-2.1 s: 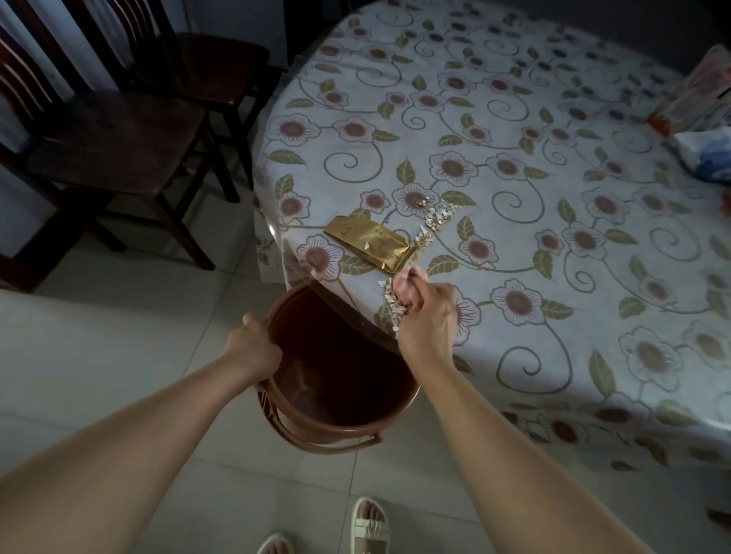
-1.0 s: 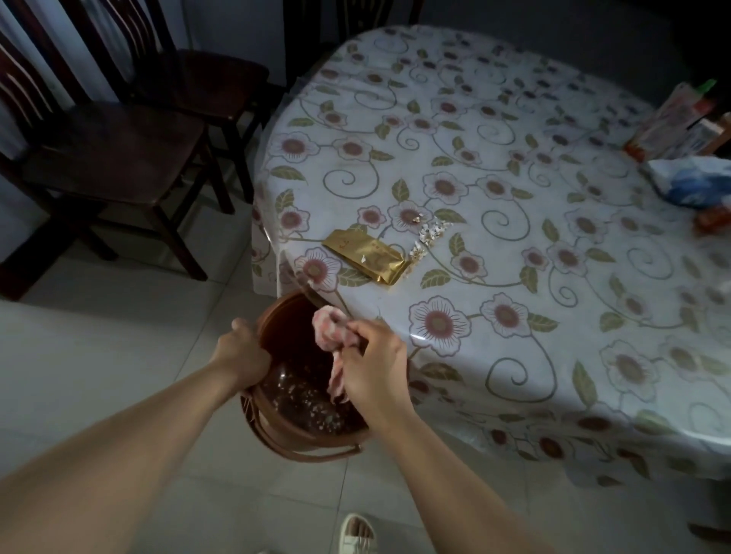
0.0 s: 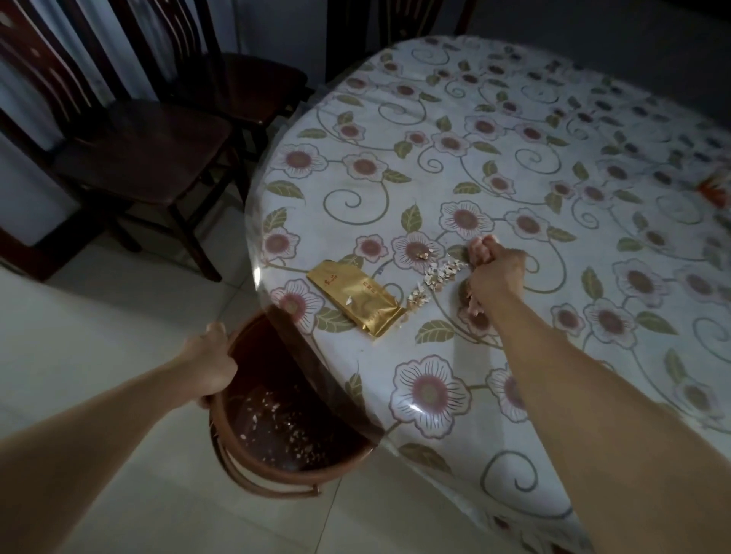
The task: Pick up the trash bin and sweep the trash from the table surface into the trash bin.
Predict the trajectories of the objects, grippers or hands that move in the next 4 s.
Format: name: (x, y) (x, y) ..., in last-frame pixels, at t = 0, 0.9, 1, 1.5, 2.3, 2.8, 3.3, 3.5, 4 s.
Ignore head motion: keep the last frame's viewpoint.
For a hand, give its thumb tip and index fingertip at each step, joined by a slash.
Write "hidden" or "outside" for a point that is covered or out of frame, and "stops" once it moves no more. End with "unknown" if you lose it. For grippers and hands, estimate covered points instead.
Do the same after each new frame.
brown plastic trash bin: (291, 402) (292, 403) (291, 405) (272, 409) (274, 416) (271, 419) (282, 402) (282, 391) (280, 390)
pink striped rag: (480, 260) (369, 317) (362, 324) (282, 409) (327, 394) (260, 423) (382, 323) (457, 284) (463, 231)
gold foil wrapper: (355, 297) (328, 313) (321, 316) (298, 361) (264, 428) (255, 433) (275, 409) (282, 391) (294, 381)
pile of small shell scraps: (434, 278) (362, 352) (351, 359) (261, 442) (258, 460) (247, 468) (263, 440) (274, 425) (274, 408)
left hand: (214, 361)/(225, 346) (217, 367)/(221, 348) (218, 368)/(220, 349) (213, 376)/(216, 345) (206, 389)/(204, 360) (199, 390)/(203, 361) (205, 365)/(210, 346) (206, 349)/(214, 339) (207, 341)/(223, 328)
right hand: (484, 266)/(480, 242) (389, 332)/(368, 305) (384, 342)/(366, 310) (296, 419)/(295, 393) (333, 428)/(324, 401) (268, 421)/(264, 430) (399, 337)/(378, 319) (475, 296)/(459, 278) (462, 244)/(464, 222)

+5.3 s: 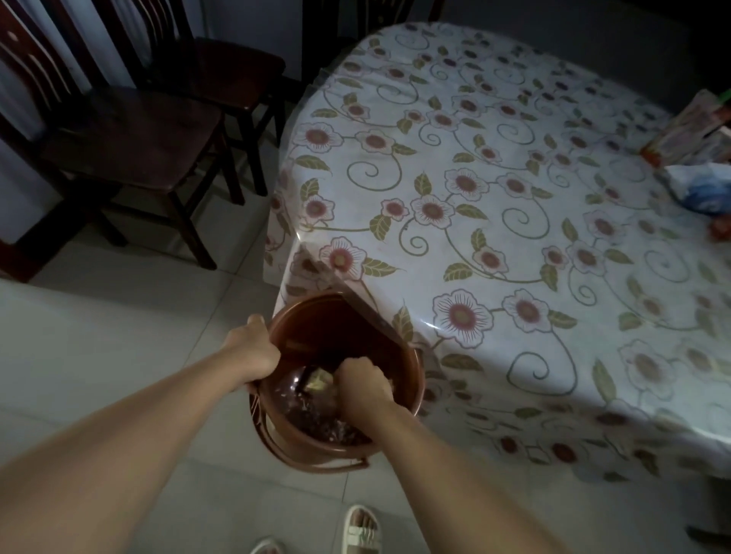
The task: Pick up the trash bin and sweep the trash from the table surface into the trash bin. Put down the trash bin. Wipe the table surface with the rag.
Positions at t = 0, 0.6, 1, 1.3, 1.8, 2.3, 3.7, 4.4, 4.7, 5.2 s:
brown plastic trash bin: (339, 375) (335, 393) (331, 401) (314, 409) (247, 421) (243, 428) (234, 435) stops
pink striped rag: (329, 394) (412, 322) (320, 362) (302, 399) (261, 413) (262, 427) (250, 418) (256, 320) (360, 262) (533, 234)
gold foil wrapper: (319, 380) (327, 405) (317, 410) (309, 426) (260, 428) (232, 429) (233, 432) (233, 432) hidden hidden
pile of small shell scraps: (324, 420) (322, 438) (324, 449) (314, 457) (247, 452) (239, 451) (236, 456) (236, 456) hidden hidden
left hand: (265, 350)/(267, 338) (272, 359)/(265, 350) (259, 373)/(256, 361) (247, 389)/(234, 382) (201, 418)/(192, 420) (203, 447)/(199, 440) (211, 433)/(202, 413) (217, 311)/(210, 277) (304, 234)/(290, 207) (471, 214)/(445, 169)
right hand: (348, 387)/(339, 382) (416, 330)/(413, 309) (335, 372)/(331, 362) (319, 384)/(319, 390) (274, 413)/(273, 418) (259, 411)/(273, 418) (264, 407)/(263, 411) (291, 273)/(293, 279) (393, 226)/(387, 233) (558, 195)/(553, 197)

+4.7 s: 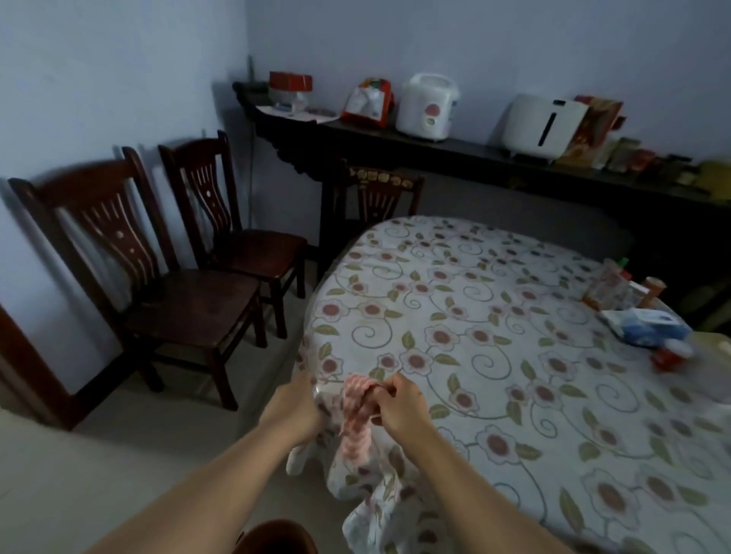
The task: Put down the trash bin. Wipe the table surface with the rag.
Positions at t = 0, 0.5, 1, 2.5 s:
pink striped rag: (358, 414) (465, 389) (526, 372) outside
left hand: (325, 399)/(316, 380) (421, 381)/(406, 351) (489, 357)/(477, 333) (727, 470)/(697, 435)
right hand: (377, 389)/(373, 395) (477, 363)/(473, 365) (546, 353)/(538, 357) outside

